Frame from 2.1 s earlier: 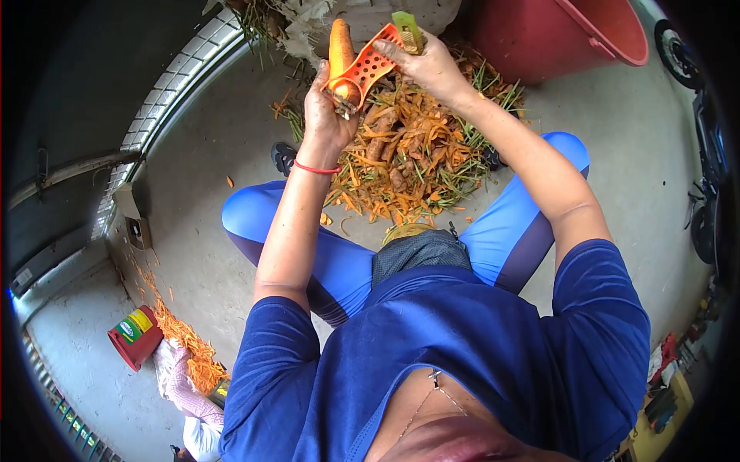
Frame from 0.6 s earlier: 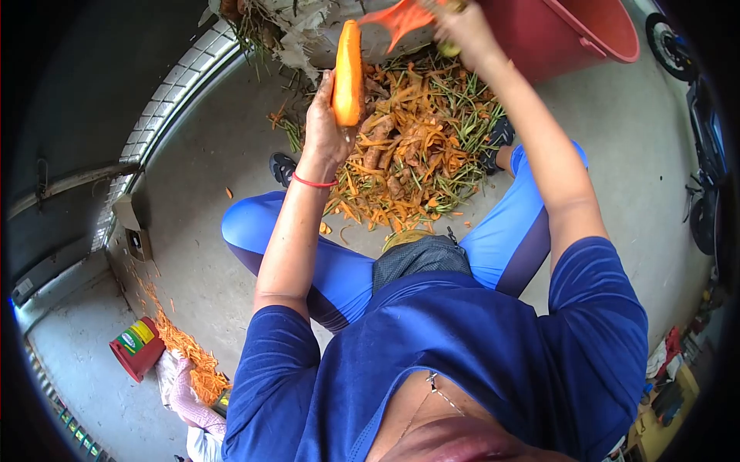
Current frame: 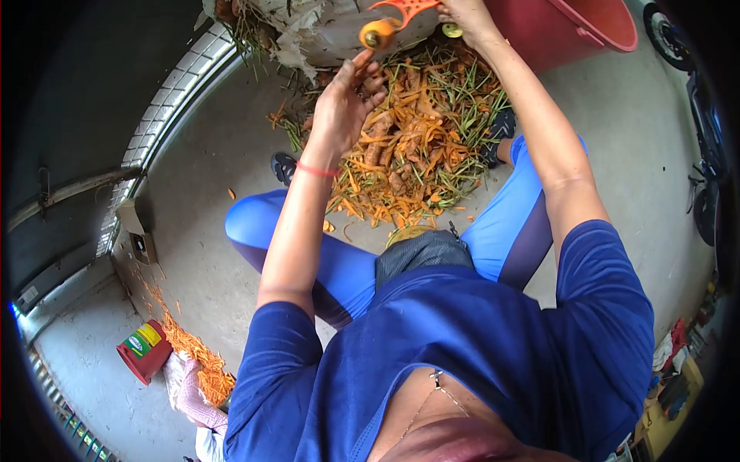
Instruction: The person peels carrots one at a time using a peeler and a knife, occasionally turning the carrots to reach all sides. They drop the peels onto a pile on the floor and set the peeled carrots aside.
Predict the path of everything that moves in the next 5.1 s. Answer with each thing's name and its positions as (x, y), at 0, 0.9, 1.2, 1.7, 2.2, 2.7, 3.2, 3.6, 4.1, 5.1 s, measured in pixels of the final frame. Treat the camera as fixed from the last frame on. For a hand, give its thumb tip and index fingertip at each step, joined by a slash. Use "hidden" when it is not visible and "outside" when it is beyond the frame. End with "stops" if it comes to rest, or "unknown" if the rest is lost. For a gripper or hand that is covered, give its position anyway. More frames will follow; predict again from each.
short thick carrot: (378, 33) (280, 93) (280, 93) (280, 98) (305, 102) (328, 63) (352, 43) (377, 67) (344, 60) (356, 60)
orange plastic peeler: (409, 7) (447, 75) (429, 69) (423, 66) (414, 57) (381, 69) (383, 52) outside (370, 66) (374, 69)
green-handled knife: (451, 25) (466, 66) (443, 57) (438, 53) (426, 46) (430, 31) (430, 12) (502, 14) (409, 29) (414, 31)
left hand: (344, 70)/(367, 59) (303, 104)/(302, 102) (299, 91)/(291, 96) (300, 92)/(295, 96) (301, 109)/(309, 104) (311, 68)/(337, 63) (331, 50)/(351, 37) (359, 71)/(377, 56) (328, 66)/(350, 59) (335, 65)/(360, 60)
right hand: outside (454, 62)/(455, 49) (433, 59)/(430, 43) (427, 55)/(426, 42) (420, 44)/(418, 28) (392, 48)/(400, 49) (394, 29)/(402, 33) outside (375, 45)/(383, 44) (384, 45)/(386, 41)

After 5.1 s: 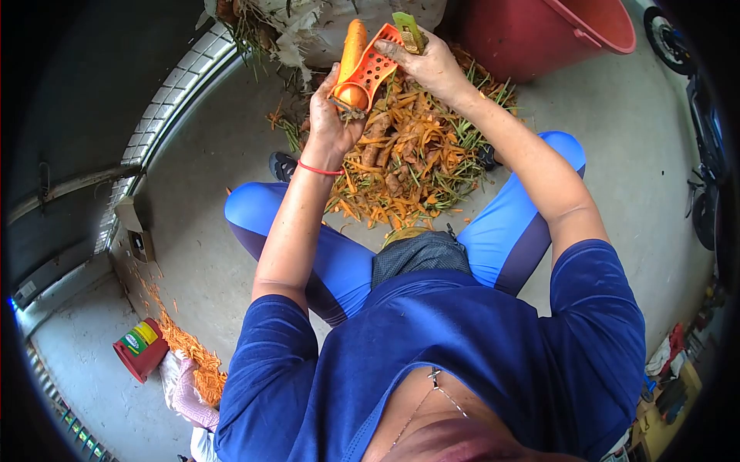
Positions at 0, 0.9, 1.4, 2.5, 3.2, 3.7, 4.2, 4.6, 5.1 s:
short thick carrot: (353, 60) (376, 81) (352, 64) (363, 90) (361, 94) (333, 79) (378, 113) (367, 149) (357, 111)
orange plastic peeler: (370, 69) (421, 3) (368, 69) (420, 104) (404, 103) stops
green-handled knife: (409, 31) (464, 24) (406, 29) (431, 79) (407, 76) (407, 70) (429, 58) (405, 80) (408, 104)
left hand: (331, 65)/(357, 60) (350, 78)/(375, 77) (332, 70)/(358, 69) (360, 107)/(360, 97) (367, 117)/(354, 96) (339, 75)/(344, 68) (352, 98)/(374, 66) (326, 97)/(376, 115) (375, 117)/(363, 107)
right hand: (379, 45)/(381, 42) outside (370, 45)/(375, 34) (419, 89)/(433, 92) (412, 83)/(419, 77) (402, 78)/(401, 90) (412, 79)/(398, 56) (392, 86)/(403, 79) (394, 107)/(404, 104)

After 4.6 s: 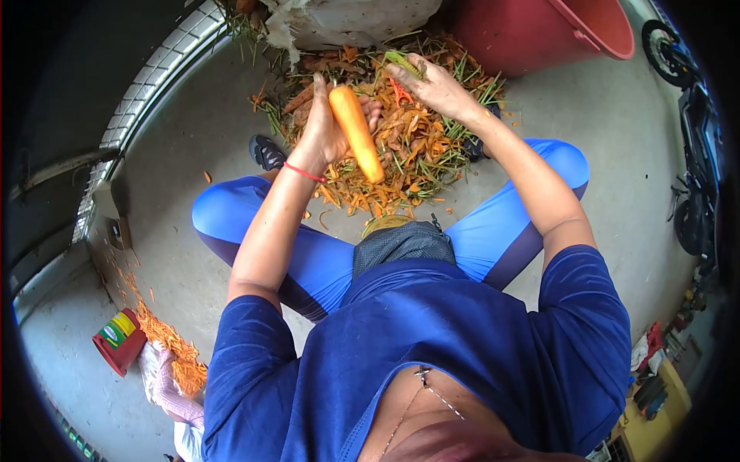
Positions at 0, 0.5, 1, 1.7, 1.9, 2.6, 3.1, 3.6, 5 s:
short thick carrot: (356, 133) (348, 93) (392, 121) hidden hidden hidden hidden hidden hidden
orange plastic peeler: (400, 90) (400, 90) (400, 90) (400, 90) (400, 90) (399, 86) (415, 80) (430, 69) outside
green-handled knife: (401, 64) (402, 88) (410, 91) (538, 25) (548, 23) (402, 70) (421, 59) (456, 55) outside
long carrot with green stems: hidden hidden hidden hidden hidden hidden hidden (402, 63) outside
left hand: (316, 76)/(368, 98) (367, 100)/(354, 89) (417, 137)/(403, 119) (346, 42)/(355, 36) (348, 68)/(349, 64) (387, 129)/(369, 124) (391, 119)/(384, 128) (401, 107)/(396, 102) (318, 19)/(356, 29)
right hand: (388, 68)/(398, 63) (388, 89)/(398, 88) (408, 91)/(418, 92) outside outside (391, 81)/(406, 62) (405, 74)/(427, 58) (437, 56)/(447, 65) outside

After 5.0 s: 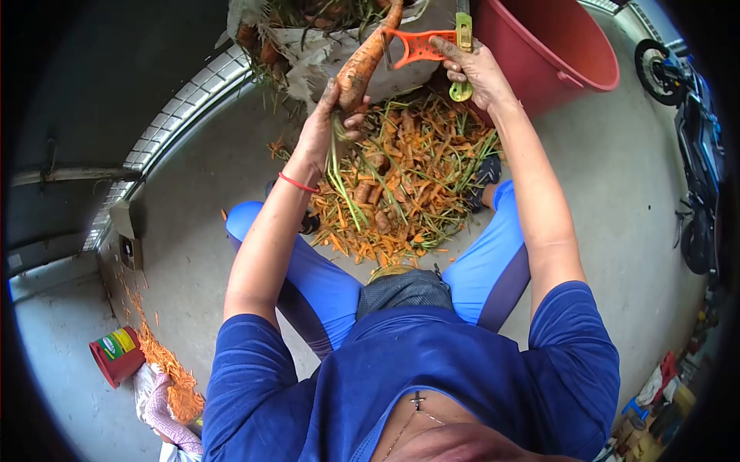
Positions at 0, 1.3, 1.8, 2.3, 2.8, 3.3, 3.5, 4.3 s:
orange plastic peeler: (421, 46) (435, 49) (361, 100) (455, 41) (364, 101) (437, 48) (441, 43) (453, 48)
green-handled knife: (464, 35) (480, 45) (389, 66) (489, 61) (392, 70) (479, 65) (482, 63) (498, 63)
long carrot with green stems: (364, 60) (367, 101) (360, 89) (366, 101) (364, 94) (374, 104) (372, 103) (385, 104)
left hand: (330, 81)/(361, 90) (320, 109)/(337, 133) (324, 109)/(347, 125) (323, 115)/(350, 135) (334, 116)/(351, 128) (339, 118)/(352, 134) (334, 116)/(353, 131) (343, 122)/(356, 142)
right hand: (436, 42)/(435, 44) (456, 39)/(466, 50) (368, 85)/(375, 81) (473, 23)/(476, 21) (369, 84)/(377, 74) (451, 28)/(457, 13) (458, 24)/(462, 22) (479, 24)/(482, 24)

